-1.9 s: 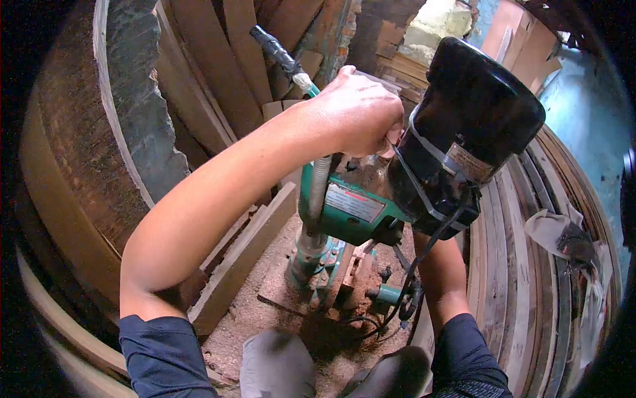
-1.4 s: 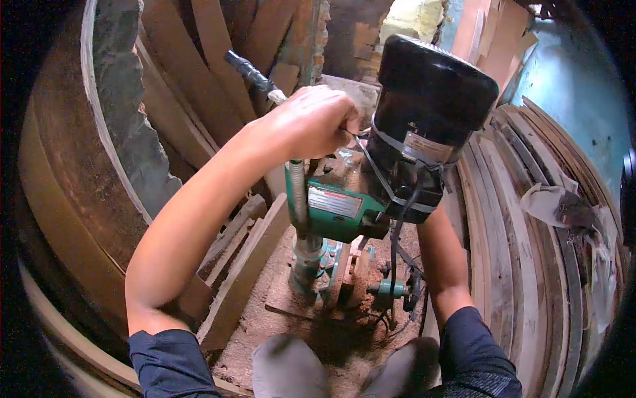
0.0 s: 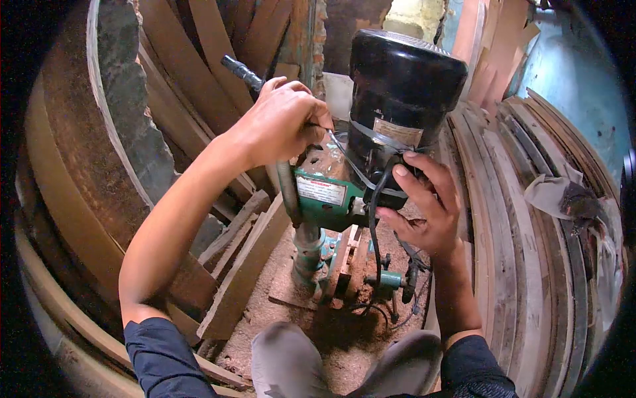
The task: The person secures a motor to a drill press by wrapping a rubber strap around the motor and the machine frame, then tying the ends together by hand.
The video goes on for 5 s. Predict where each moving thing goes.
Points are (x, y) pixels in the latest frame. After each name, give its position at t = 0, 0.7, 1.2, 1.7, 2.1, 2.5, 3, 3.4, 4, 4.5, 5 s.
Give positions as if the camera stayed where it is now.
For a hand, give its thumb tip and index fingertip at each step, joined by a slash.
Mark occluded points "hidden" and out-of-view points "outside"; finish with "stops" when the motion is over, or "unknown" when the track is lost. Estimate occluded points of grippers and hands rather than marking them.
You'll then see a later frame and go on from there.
gray rubber strap: (353, 167) (377, 196) (370, 196) (376, 194) (374, 189) (349, 183) (344, 182) (339, 180) (345, 180) (350, 184) (355, 177)
left hand: (317, 134)/(319, 127) (361, 207)/(358, 195) (363, 206)/(363, 199) (367, 198)/(370, 194) (364, 195)/(365, 189) (353, 190)/(339, 157) (349, 203)/(350, 192) (361, 208)/(356, 204) (338, 201)/(336, 187) (337, 182)/(343, 189) (338, 181)/(342, 188)
right hand: (380, 211)/(395, 172) (382, 205)/(399, 167) (384, 202)/(397, 165) (391, 211)/(410, 192) (396, 202)/(390, 180) (383, 188)/(384, 179) (382, 183)/(386, 179) (375, 185)/(372, 178) (371, 185)/(374, 182) (372, 179)/(369, 171) (379, 179)/(371, 165)

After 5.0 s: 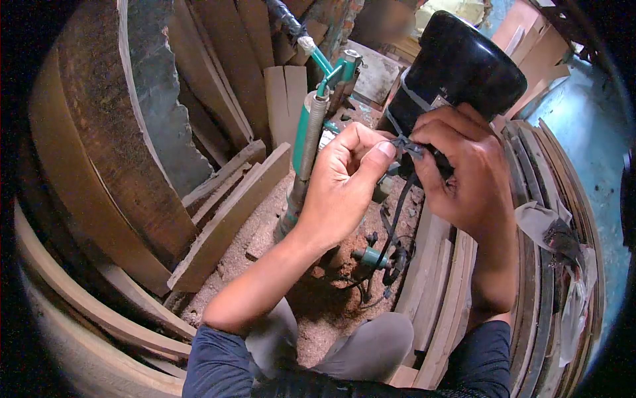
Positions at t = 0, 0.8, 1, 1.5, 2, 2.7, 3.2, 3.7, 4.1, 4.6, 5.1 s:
gray rubber strap: (406, 146) (404, 149) (408, 147) (458, 195) (459, 198) (447, 203) (470, 202) (427, 181) (406, 161) (399, 130) (417, 155)
left hand: (387, 145)/(388, 154) (393, 167)/(392, 146) (399, 181)/(400, 155) (407, 180)/(401, 152) (403, 171)/(401, 160) (397, 174)/(400, 168) (401, 173)/(424, 167) (407, 167)/(419, 164) (409, 167)/(401, 160) (409, 154)/(401, 151) (401, 144)/(391, 143)
right hand: (430, 155)/(428, 139) (427, 154)/(420, 141) (425, 151)/(419, 138) (447, 169)/(454, 171) (445, 174)/(454, 172) (431, 168)/(443, 169) (460, 174)/(473, 174) (437, 161)/(455, 161) (431, 166)/(430, 156) (423, 156)/(433, 154) (422, 190)/(434, 173)

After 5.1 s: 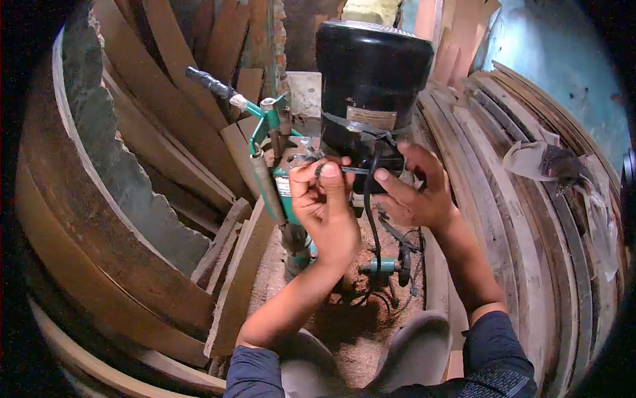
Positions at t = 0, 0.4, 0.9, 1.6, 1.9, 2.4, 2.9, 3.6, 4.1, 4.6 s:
gray rubber strap: (350, 170) (361, 180) (355, 175) (347, 159) (352, 159) (344, 178) (338, 192) (353, 168) (323, 162) (322, 162)
left hand: (330, 168)/(323, 170) (329, 182)/(324, 182) (317, 167)/(321, 167) (335, 191)/(327, 189) (337, 196)/(329, 193) (342, 205)/(340, 202) (356, 206)/(351, 195) (352, 173)/(347, 167) (356, 161)/(328, 120) (355, 164)/(308, 124)
right hand: (380, 194)/(377, 178) (390, 186)/(391, 168) (393, 203)/(411, 175) (364, 175)/(364, 168) (362, 171)/(366, 167) (365, 172)/(364, 168) (369, 189)/(360, 174) (358, 186)/(360, 179) (363, 184)/(356, 179) (360, 181)/(365, 162)

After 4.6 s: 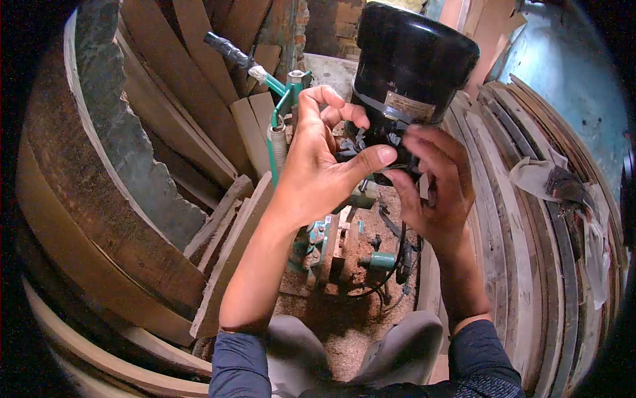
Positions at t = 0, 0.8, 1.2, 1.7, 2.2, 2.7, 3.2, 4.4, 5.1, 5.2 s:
gray rubber strap: (354, 145) (362, 161) (357, 150) (372, 150) (373, 154) (377, 155) (375, 158) (376, 155) stops
left hand: (388, 152)/(344, 102) (381, 178)/(362, 141) (378, 160)/(363, 126) (384, 156)/(373, 123) (370, 140)/(359, 112) (361, 134)/(346, 114) (364, 131)/(353, 108) (370, 133)/(360, 111) (360, 129)/(343, 102) (362, 128)/(343, 95)
right hand: (390, 171)/(403, 151) (396, 170)/(393, 161) (390, 173)/(398, 162) (402, 171)/(398, 155) (400, 181)/(387, 170) (403, 188)/(396, 185) (397, 181)/(398, 175) (392, 184)/(397, 183) (409, 187)/(410, 183) (415, 186)/(405, 181)

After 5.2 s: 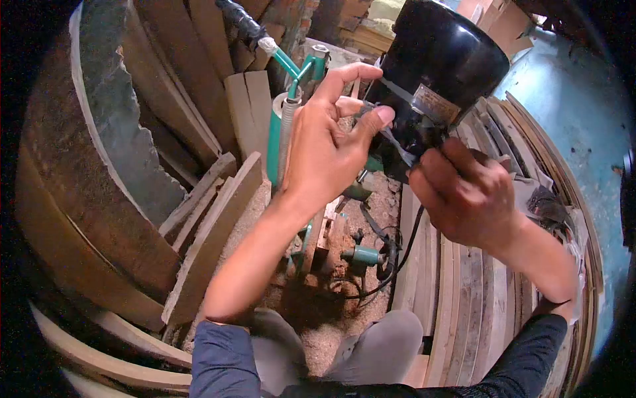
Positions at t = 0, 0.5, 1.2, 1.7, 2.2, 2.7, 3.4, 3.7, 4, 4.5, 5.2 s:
gray rubber strap: (396, 143) (394, 151) (401, 158) (397, 156) (400, 154) (395, 155) (390, 168) (407, 165) (403, 162) (392, 152) (394, 153)
left hand: (388, 116)/(372, 79) (372, 158)/(371, 125) (385, 182)/(377, 189) (362, 141)/(356, 165) (362, 132)/(381, 141) (356, 112)/(354, 130) (387, 165)/(394, 159) (387, 159)/(377, 154) (389, 154)/(375, 153) (385, 152)/(378, 152) (390, 153)/(382, 148)
right hand: (432, 183)/(426, 177) (440, 176)/(436, 169) (443, 170)/(442, 163) (446, 181)/(444, 174) (431, 185)/(436, 183) (433, 177)/(431, 173) (423, 176)/(428, 170) (540, 182)/(532, 168) (420, 197)/(441, 163) (422, 186)/(448, 155) (414, 188)/(443, 158)

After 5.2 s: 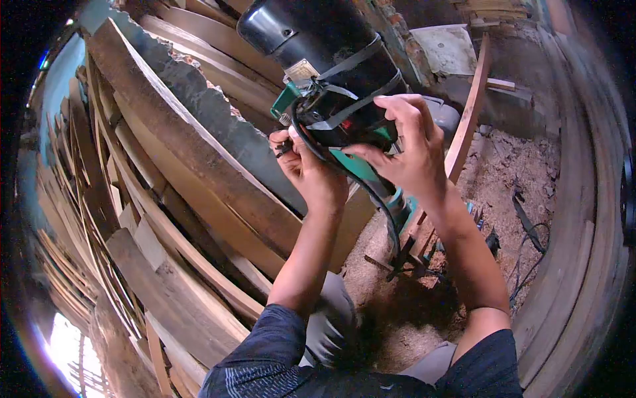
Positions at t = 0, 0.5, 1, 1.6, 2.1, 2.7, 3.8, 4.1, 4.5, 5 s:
gray rubber strap: (328, 124) (328, 120) (329, 121) (327, 126) (289, 131) (295, 131) (291, 131) (295, 130) stops
left hand: (293, 130)/(295, 129) (294, 130)/(295, 129) (294, 133)/(295, 129) (293, 126)/(293, 137) (301, 130)/(299, 135) (288, 125)/(295, 116) (280, 128)/(282, 119) (299, 141)/(289, 114) (297, 134)/(304, 140) (292, 126)/(295, 134)
right hand: (350, 149)/(377, 102) (472, 84)/(468, 78) (391, 126)/(400, 101) (519, 252)/(524, 241) (287, 135)/(278, 118) (298, 124)/(289, 123) (307, 126)/(294, 127) (306, 128)/(291, 126) (302, 126)/(289, 127) (307, 122)/(293, 125)

